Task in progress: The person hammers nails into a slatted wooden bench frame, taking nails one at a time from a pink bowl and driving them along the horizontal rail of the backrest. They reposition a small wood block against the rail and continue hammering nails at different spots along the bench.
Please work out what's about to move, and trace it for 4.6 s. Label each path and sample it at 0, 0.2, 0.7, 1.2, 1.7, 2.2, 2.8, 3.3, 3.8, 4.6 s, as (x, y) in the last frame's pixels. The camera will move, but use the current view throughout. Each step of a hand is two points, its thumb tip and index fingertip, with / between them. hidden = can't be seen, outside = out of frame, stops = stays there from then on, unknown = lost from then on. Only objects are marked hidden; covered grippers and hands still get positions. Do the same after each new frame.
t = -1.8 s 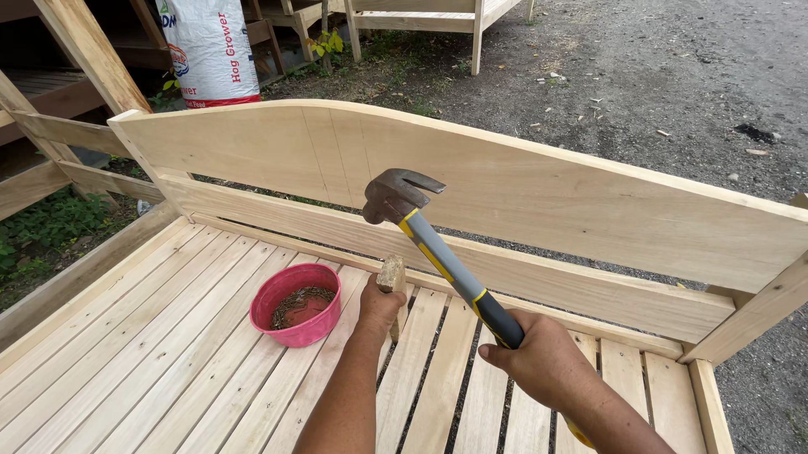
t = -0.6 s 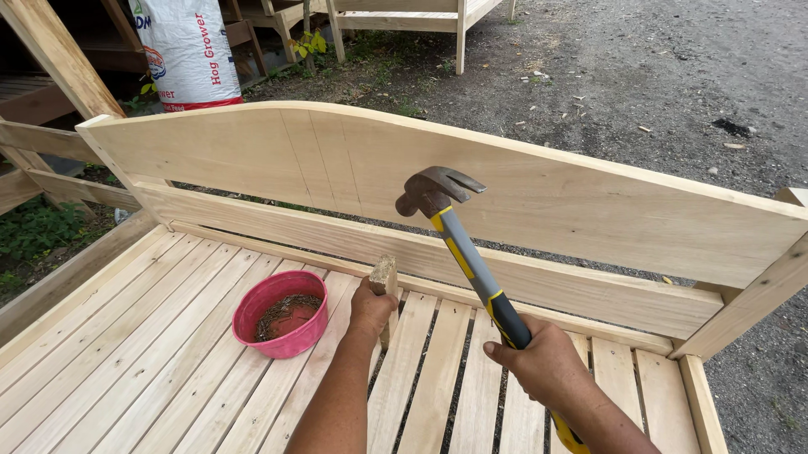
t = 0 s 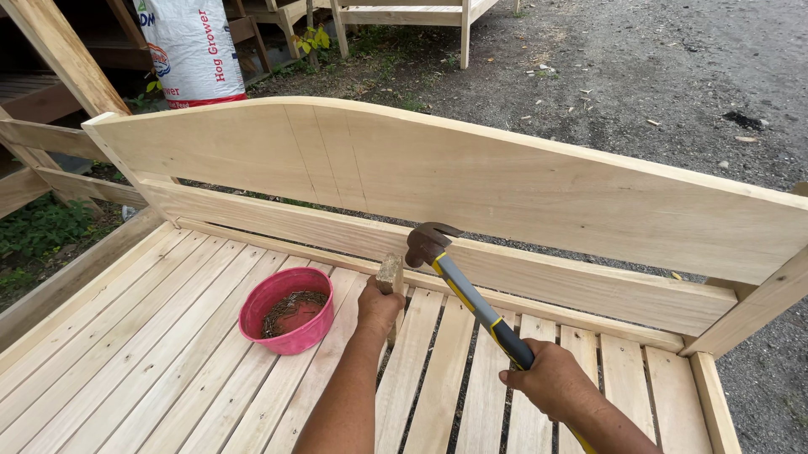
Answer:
claw hammer with grey and yellow handle: (477, 305) (489, 306) (477, 348) (485, 330) (478, 264) (496, 301) (468, 418) (451, 375) (377, 412) (443, 405)
left hand: (403, 295)/(393, 277) (411, 305)/(401, 288) (409, 308)/(397, 287) (404, 306)/(395, 284) (405, 305)/(396, 284) (401, 304)/(392, 281) (400, 303)/(393, 264) (403, 299)/(397, 263) (402, 297)/(390, 256) (403, 296)/(393, 258)
right hand: (502, 379)/(516, 373) (507, 381)/(523, 376) (501, 414)/(511, 403) (505, 395)/(519, 393) (485, 343)/(504, 349) (511, 376)/(526, 377) (509, 444)/(519, 435) (499, 393)/(500, 390) (490, 446)/(494, 437) (486, 425)/(488, 417)

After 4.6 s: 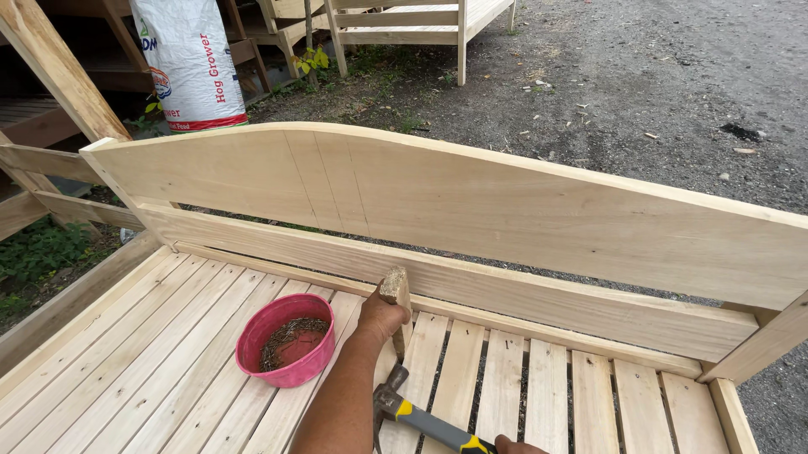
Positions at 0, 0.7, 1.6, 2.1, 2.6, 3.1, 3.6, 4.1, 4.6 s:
claw hammer with grey and yellow handle: (449, 434) (464, 278) (501, 333) (488, 382) (481, 345) (480, 353) (475, 358) (489, 392) (485, 394)
small wood block: (396, 300) (397, 300) (415, 303) (415, 304) (412, 304) (405, 303) stops
left hand: (406, 319)/(395, 279) (408, 315)/(402, 305) (418, 327)/(413, 315) (421, 330)/(417, 316) (421, 329)/(415, 318) (418, 328)/(409, 319) (415, 324)/(407, 317) stops
right hand: outside/(497, 445) (481, 357)/(500, 363) (518, 397)/(533, 402) (494, 431)/(513, 431) (489, 400)/(506, 408) (479, 403)/(497, 408) (473, 401)/(494, 408) (478, 416)/(501, 418) (476, 419)/(499, 423)

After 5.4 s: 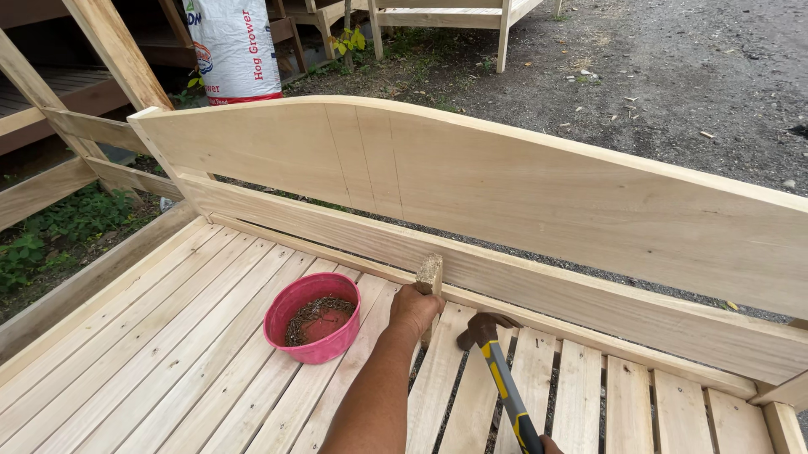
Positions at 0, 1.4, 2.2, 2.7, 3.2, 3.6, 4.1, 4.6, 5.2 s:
claw hammer with grey and yellow handle: (510, 396) (536, 339) (521, 356) (510, 390) (484, 343) (514, 386) (527, 402) (522, 394) (523, 369)
right hand: (488, 421)/(512, 423) (521, 387)/(544, 386) (520, 404)/(540, 402) (510, 409)/(532, 413) (495, 392)/(516, 401) (516, 420)/(537, 414) (587, 422)/(576, 404) (578, 387)/(562, 375) (581, 366)/(563, 355)

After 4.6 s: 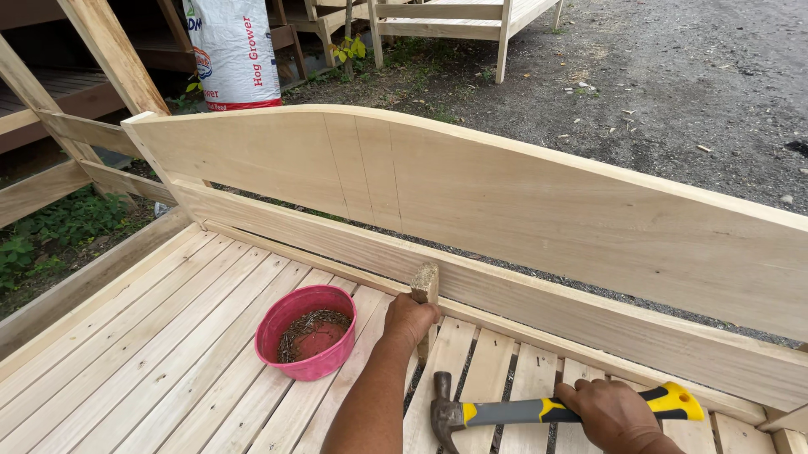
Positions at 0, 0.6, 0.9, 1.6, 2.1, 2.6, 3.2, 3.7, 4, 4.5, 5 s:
claw hammer with grey and yellow handle: (521, 411) (522, 386) (522, 433) (504, 376) (501, 371) (505, 360) (499, 366) (498, 363) (493, 372) (489, 409) (487, 399)
right hand: (579, 405)/(562, 393) (581, 383)/(564, 371) (558, 443)/(553, 427) (493, 408)/(518, 404) (491, 402)/(514, 412) (503, 387)/(519, 397) (500, 387)/(520, 399) (504, 391)/(526, 405) (495, 399)/(515, 417) (483, 433)/outside (489, 434)/(513, 451)

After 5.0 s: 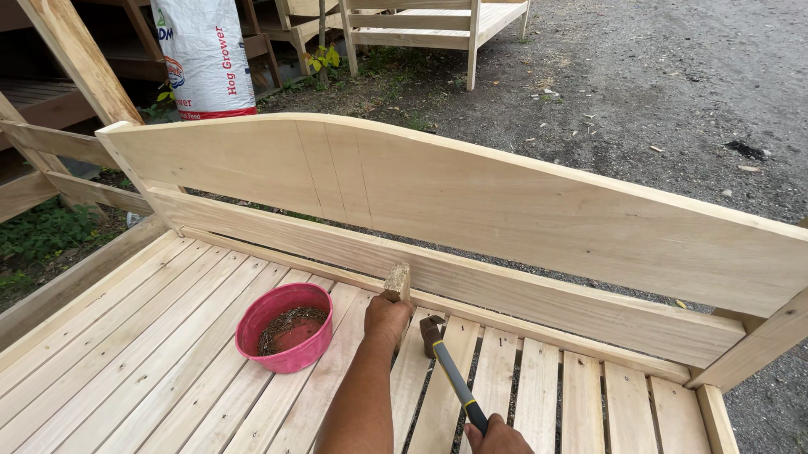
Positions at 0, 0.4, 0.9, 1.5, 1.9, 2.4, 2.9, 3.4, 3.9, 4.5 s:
claw hammer with grey and yellow handle: (460, 385) (479, 412) (501, 375) (501, 369) (501, 326) (502, 375) (500, 372) (498, 377) (493, 381) (495, 373)
pink bowl of nails: (284, 327) (284, 327) (284, 327) (284, 327) (284, 327) (284, 327) (305, 335) (328, 349) (328, 351) (333, 355)
left hand: (409, 306)/(401, 299) (406, 305)/(399, 297) (406, 303)/(399, 299) (405, 304)/(398, 300) (406, 305)/(399, 302) (407, 316)/(398, 300) (340, 325)/(339, 328) (358, 347)/(366, 339) (362, 335)/(367, 333) (356, 323)/(358, 322)
right hand: (462, 416)/(485, 431) (478, 422)/(500, 441) (508, 406)/(528, 429) (506, 400)/(525, 423) (520, 374)/(525, 398) (507, 401)/(529, 429) (505, 402)/(527, 431) (502, 408)/(522, 432) (498, 417)/(517, 449) (501, 405)/(517, 440)

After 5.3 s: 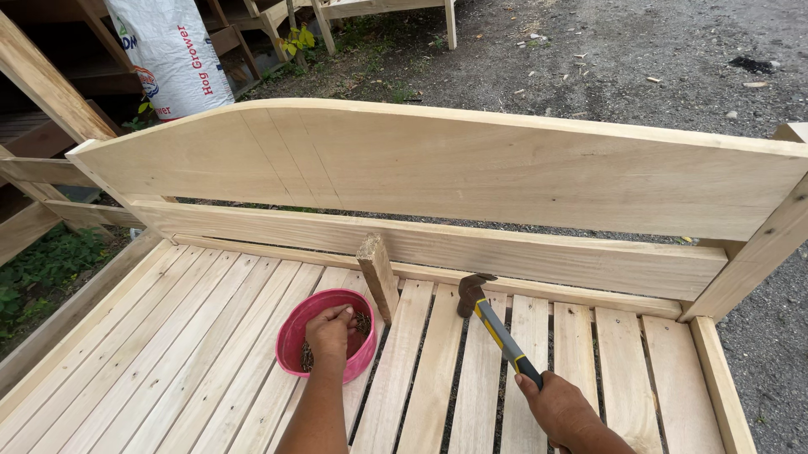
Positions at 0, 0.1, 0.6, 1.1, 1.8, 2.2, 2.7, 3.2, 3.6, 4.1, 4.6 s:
claw hammer with grey and yellow handle: (508, 343) (508, 343) (521, 341) (519, 343) (517, 349) (510, 345) (502, 334) (503, 335) (509, 334) (517, 325) (514, 301)
small metal nail: (345, 309) (343, 308) (421, 298) (444, 297) (444, 294) (447, 296) stops
left hand: (352, 304)/(353, 299) (348, 302)/(346, 298) (428, 299)/(428, 299) (449, 294)/(447, 291) (447, 298)/(448, 297) (448, 301)/(449, 297) (441, 318)/(442, 315) (445, 323)/(448, 320) (448, 322)/(451, 321) stops
right hand: (523, 376)/(540, 408) (521, 376)/(539, 407) (536, 370)/(553, 400) (532, 376)/(553, 401) (533, 385)/(551, 409) (530, 379)/(545, 402) (522, 365)/(538, 389) (515, 365)/(532, 388) (523, 369)/(539, 380) (533, 364)/(546, 375) (534, 352)/(544, 362)

